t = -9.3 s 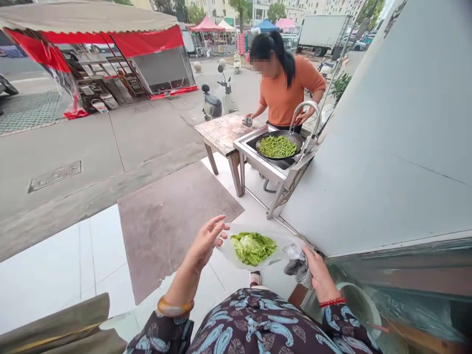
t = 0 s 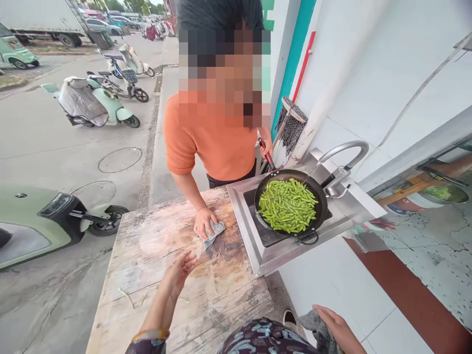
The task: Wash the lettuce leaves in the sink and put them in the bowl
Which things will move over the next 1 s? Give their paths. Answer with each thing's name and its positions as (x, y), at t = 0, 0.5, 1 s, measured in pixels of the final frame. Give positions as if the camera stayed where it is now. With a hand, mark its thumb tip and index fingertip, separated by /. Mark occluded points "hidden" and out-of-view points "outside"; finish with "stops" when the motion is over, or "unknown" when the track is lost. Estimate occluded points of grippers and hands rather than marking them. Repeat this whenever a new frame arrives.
dark gray cleaning cloth: (319, 329) (349, 314) outside
left hand: (188, 254)/(191, 251) (280, 315)/(274, 308) outside
right hand: (312, 300)/(313, 304) (342, 284)/(325, 286) outside

